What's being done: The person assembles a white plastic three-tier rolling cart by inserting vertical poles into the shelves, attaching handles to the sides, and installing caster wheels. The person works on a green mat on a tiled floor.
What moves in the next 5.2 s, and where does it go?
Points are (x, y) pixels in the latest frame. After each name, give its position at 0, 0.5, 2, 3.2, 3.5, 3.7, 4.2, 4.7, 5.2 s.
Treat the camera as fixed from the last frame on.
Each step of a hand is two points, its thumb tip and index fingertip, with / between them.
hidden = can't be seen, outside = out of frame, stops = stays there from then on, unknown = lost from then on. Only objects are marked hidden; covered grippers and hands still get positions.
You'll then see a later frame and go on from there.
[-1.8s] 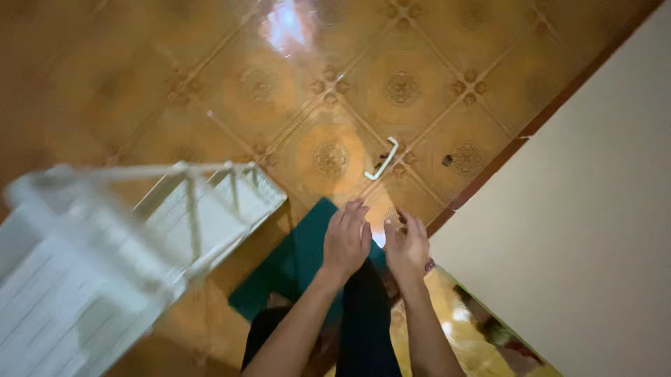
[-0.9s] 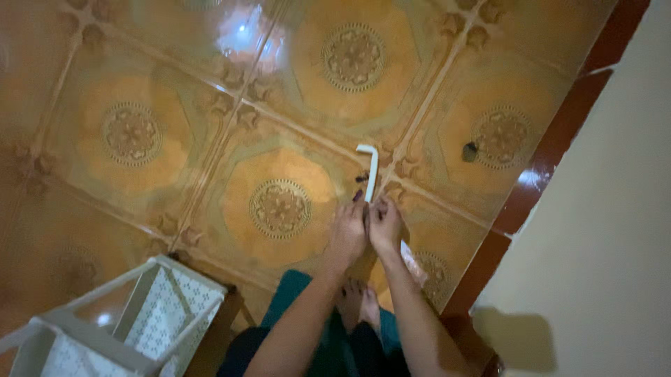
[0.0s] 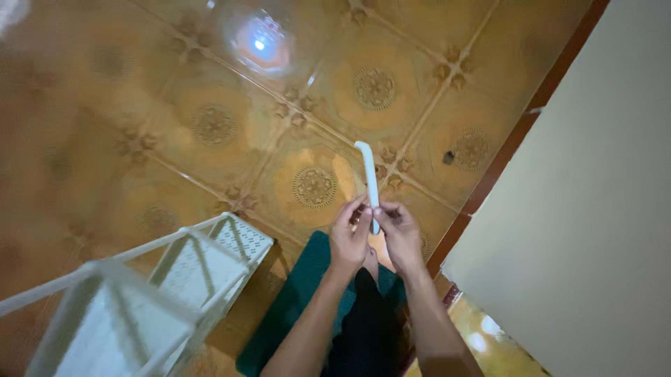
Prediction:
white plastic U-shaped handle: (371, 185) outside outside outside outside outside outside outside outside
left hand: (368, 210)/(366, 196) outside outside outside outside outside outside outside outside
right hand: (378, 211)/(376, 206) outside/(283, 376) outside outside outside outside outside outside outside

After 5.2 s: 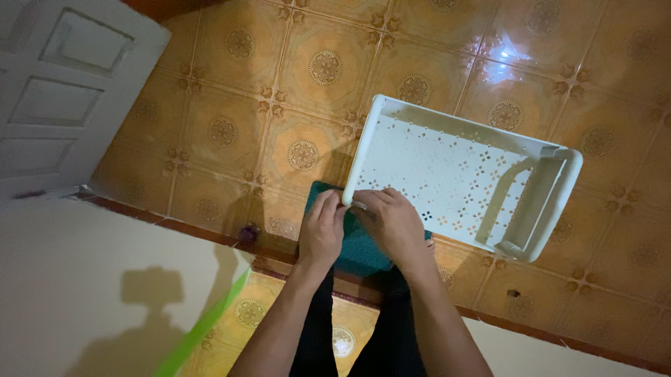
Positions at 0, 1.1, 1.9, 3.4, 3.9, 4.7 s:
white plastic U-shaped handle: (362, 150) (362, 155) (394, 148) stops
small black plastic hook: hidden hidden hidden (564, 278) (569, 282) outside
left hand: (345, 206)/(340, 193) (350, 205)/(347, 194) (555, 301)/(580, 284) (561, 275)/(564, 273) (570, 279)/(567, 277) outside
right hand: (354, 211)/(352, 196) (357, 215)/(352, 199) (575, 304)/(612, 299) (571, 287)/(572, 285) (578, 288)/(577, 287) (663, 346)/outside

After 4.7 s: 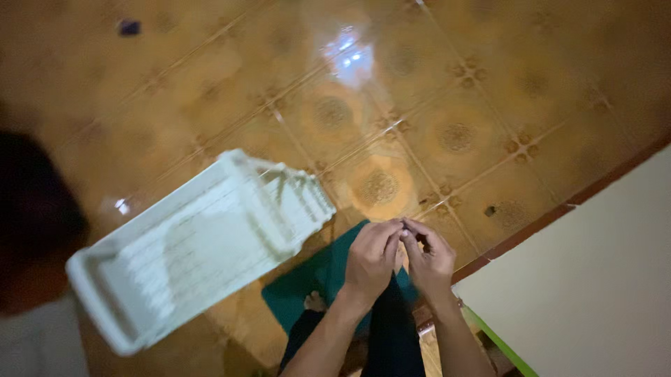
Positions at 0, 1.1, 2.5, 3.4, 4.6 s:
small black plastic hook: (404, 225) (253, 270) (261, 278) (303, 284) (303, 284)
small black plastic hook: (424, 201) (424, 201) (424, 201) (424, 201) (445, 190)
left hand: (399, 235)/(397, 226) (212, 294)/(206, 283) (218, 296)/(217, 284) (335, 259)/(327, 245) (460, 185)/(459, 176)
right hand: (404, 230)/(407, 218) (246, 279)/(248, 272) (250, 283)/(252, 282) (347, 244)/(352, 225) (464, 189)/(472, 180)

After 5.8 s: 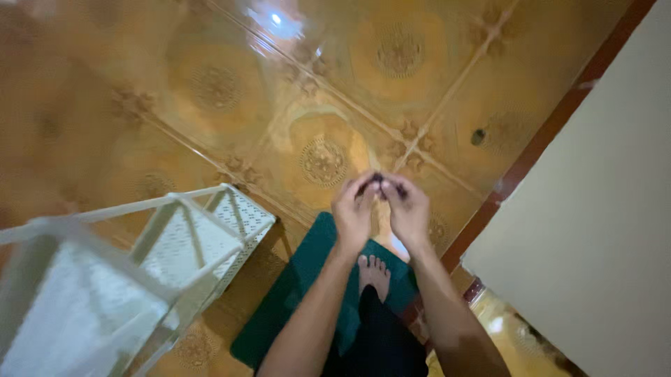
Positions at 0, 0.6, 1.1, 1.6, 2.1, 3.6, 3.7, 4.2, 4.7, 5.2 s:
small black plastic hook: (377, 179) (278, 319) outside outside outside outside outside outside outside outside
white three-tier rolling cart: (121, 293) (121, 293) (121, 293) (121, 293) (121, 293) (181, 318) (174, 324) (156, 349) outside outside
left hand: (375, 186)/(372, 173) outside outside outside outside outside outside outside outside outside
right hand: (385, 184)/(382, 177) (262, 343)/(260, 336) outside outside outside outside outside outside outside outside

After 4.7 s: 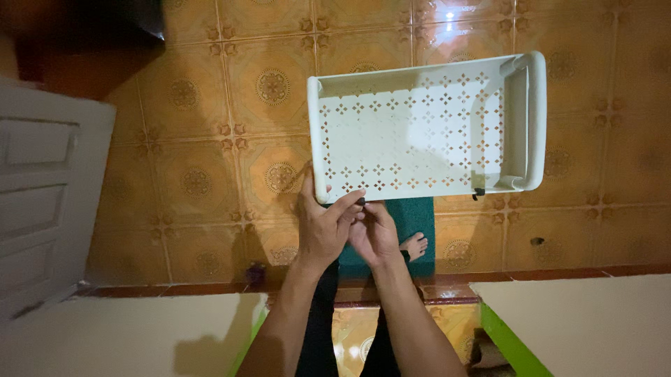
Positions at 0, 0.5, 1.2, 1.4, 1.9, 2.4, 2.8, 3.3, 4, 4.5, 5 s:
small black plastic hook: (361, 201) (359, 198) (355, 194) (353, 193) (350, 189) stops
white three-tier rolling cart: (425, 130) (428, 126) (423, 127) (414, 128) (412, 134) (402, 138) (403, 124) stops
left hand: (360, 205)/(362, 191) (360, 205)/(358, 193) (355, 202)/(353, 184) (352, 201)/(349, 189) (351, 199)/(347, 191) (328, 199)/(302, 181) (319, 152)/(300, 124) (321, 157)/(309, 131) (326, 159)/(309, 134) (328, 159)/(310, 131) (332, 159)/(308, 132)
right hand: (367, 202)/(361, 190) (365, 200)/(357, 184) (366, 198)/(364, 189) (371, 206)/(378, 197) (364, 208)/(362, 191) (447, 214)/(464, 202) (480, 152)/(510, 117) (482, 152)/(495, 122) (480, 154)/(506, 120) stops

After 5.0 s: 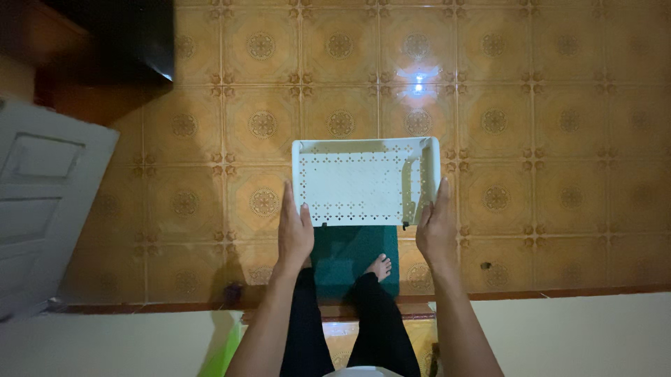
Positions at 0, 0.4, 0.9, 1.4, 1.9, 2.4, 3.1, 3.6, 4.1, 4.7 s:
left hand: (305, 204)/(286, 181) (350, 214)/(331, 185) (367, 214)/(352, 188) (369, 213)/(356, 184) (368, 212)/(355, 184) (365, 216)/(354, 188) (360, 217)/(350, 191) (356, 215)/(346, 193) (353, 213)/(347, 203) (355, 197)/(344, 178)
right hand: (428, 206)/(446, 181) (397, 217)/(417, 191) (378, 215)/(387, 189) (373, 214)/(383, 188) (376, 212)/(386, 186) (386, 219)/(395, 192) (374, 218)/(379, 195) (368, 217)/(378, 198) (362, 208)/(367, 199) (358, 198)/(364, 184)

